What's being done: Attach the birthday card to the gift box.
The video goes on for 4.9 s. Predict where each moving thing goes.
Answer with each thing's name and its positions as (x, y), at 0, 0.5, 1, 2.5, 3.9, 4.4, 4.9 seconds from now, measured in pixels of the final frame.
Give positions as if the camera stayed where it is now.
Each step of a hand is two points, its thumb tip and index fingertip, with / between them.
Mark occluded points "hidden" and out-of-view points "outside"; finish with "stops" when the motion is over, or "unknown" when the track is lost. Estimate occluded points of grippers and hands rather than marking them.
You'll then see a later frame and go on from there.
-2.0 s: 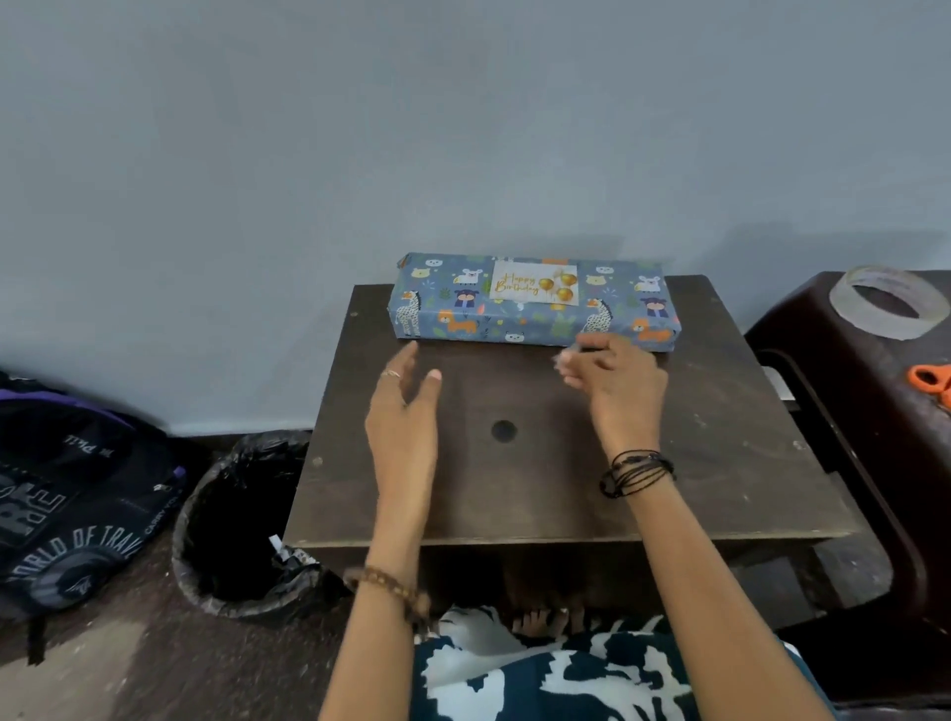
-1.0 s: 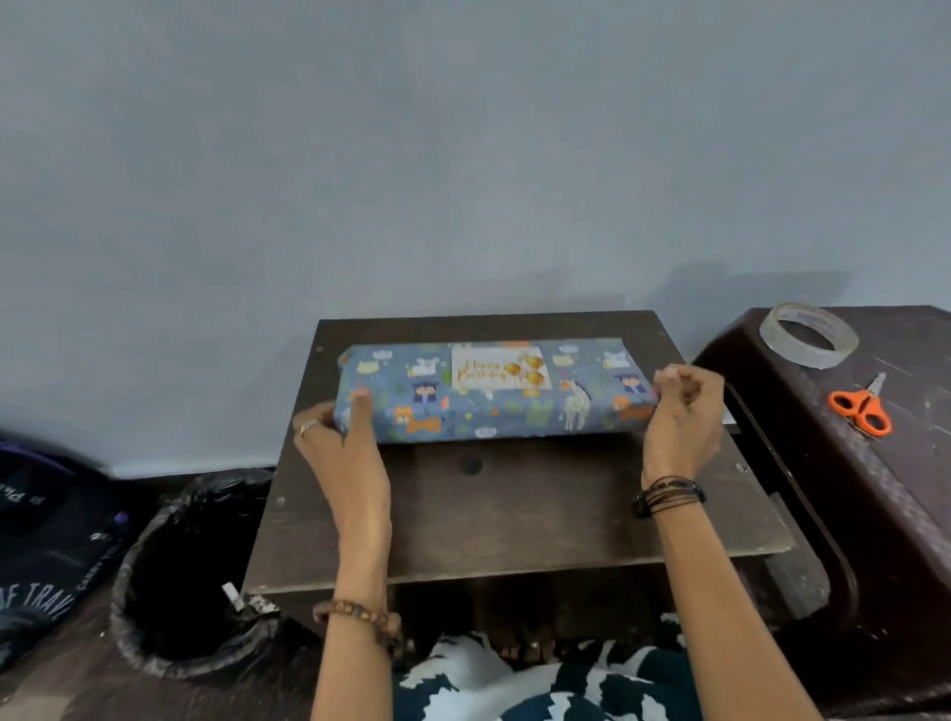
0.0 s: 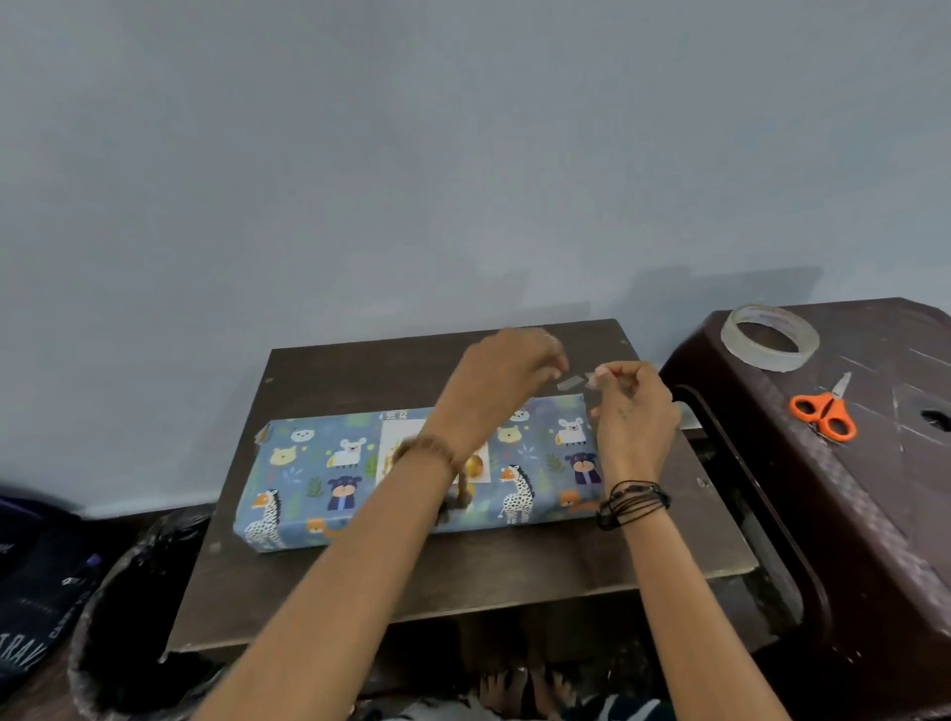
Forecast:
crumpled clear tape scraps: (596, 376) (615, 382) (606, 381) (602, 383) (506, 364) (471, 380) hidden
small clear tape strip: (571, 382) (571, 382) (571, 382) (573, 380) (463, 388) (463, 388) hidden
left hand: (554, 361)/(562, 363) (555, 382)/(567, 374) (555, 371)/(558, 373) (558, 368)/(558, 367) (460, 385)/(473, 388) (465, 382)/(468, 384) (456, 389)/(455, 367)
right hand: (603, 368)/(599, 370) (616, 380)/(620, 375) (604, 379)/(613, 375) (604, 379)/(611, 376) (505, 358)/(537, 315) (467, 378)/(460, 360) (466, 370)/(468, 380)

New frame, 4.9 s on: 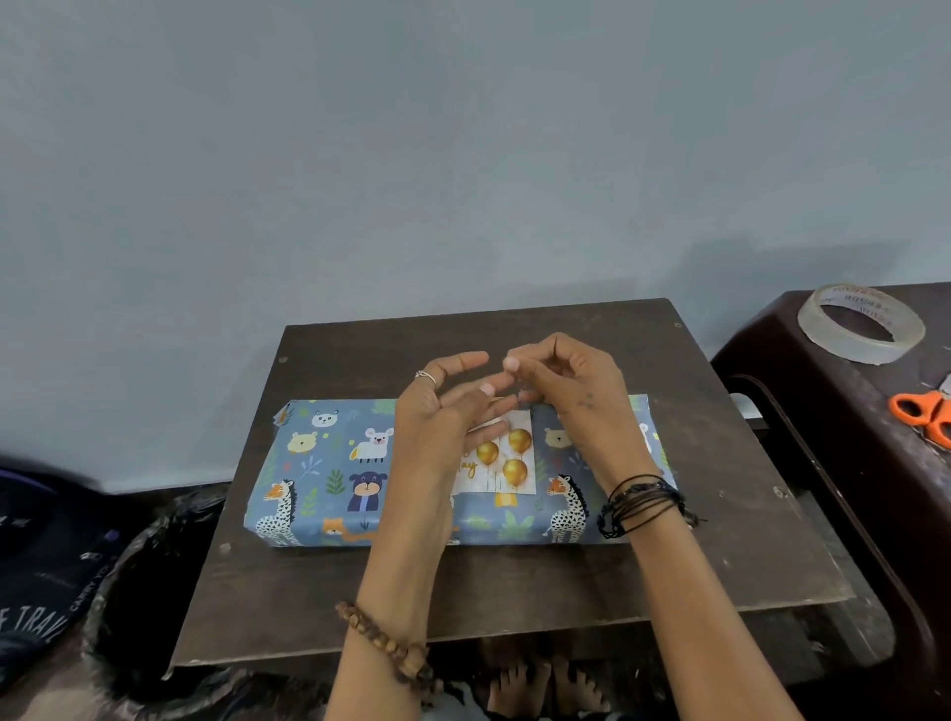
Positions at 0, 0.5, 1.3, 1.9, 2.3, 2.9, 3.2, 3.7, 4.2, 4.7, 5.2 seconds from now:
left hand: (496, 378)/(495, 353) (492, 380)/(501, 361) (490, 383)/(503, 367) (486, 380)/(498, 365) (471, 374)/(484, 363) (143, 458)/(159, 441) (86, 577)/(90, 561) (163, 644)/(180, 633) (168, 633)/(172, 624) (150, 620)/(167, 613) (108, 566)/(124, 556)
right hand: (507, 355)/(508, 367) (549, 339)/(536, 312) (509, 355)/(512, 324) (506, 352)/(504, 348) (463, 350)/(460, 349) (151, 447)/(112, 446) (96, 532)/(82, 551) (177, 551)/(174, 558) (178, 543)/(181, 550) (170, 555)/(178, 551) (113, 534)/(100, 553)

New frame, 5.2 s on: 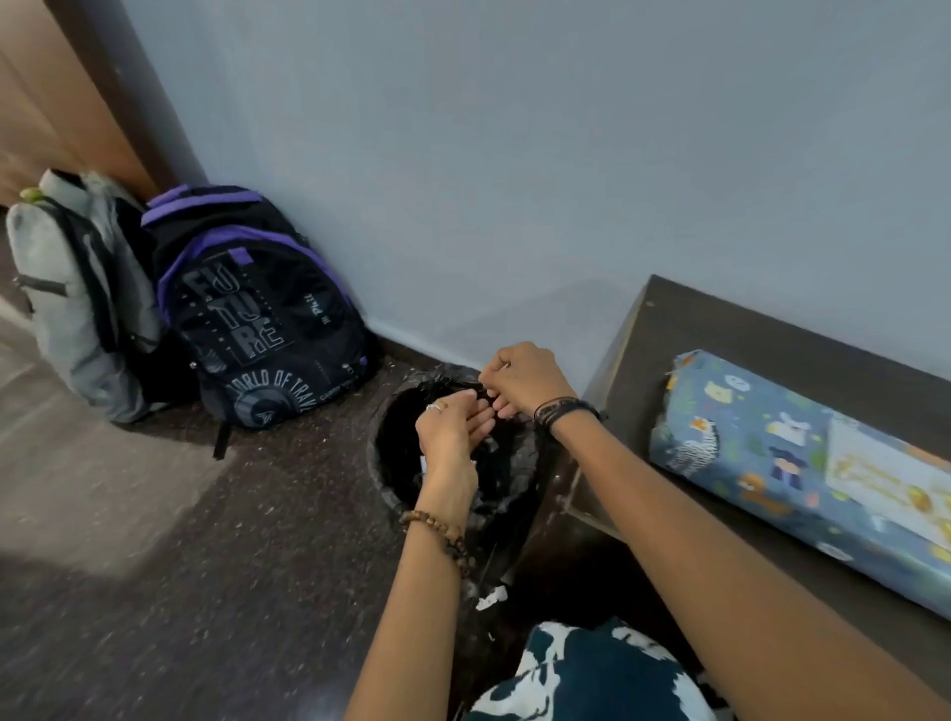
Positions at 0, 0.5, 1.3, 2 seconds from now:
blue wrapped gift box with birthday card: (847, 479) (847, 479) (824, 424) (840, 429)
left hand: (472, 397)/(478, 395) (858, 454)/(851, 438) (777, 400)/(723, 372) (912, 500)/(909, 422)
right hand: (489, 377)/(483, 386) (902, 469)/(878, 423) outside outside

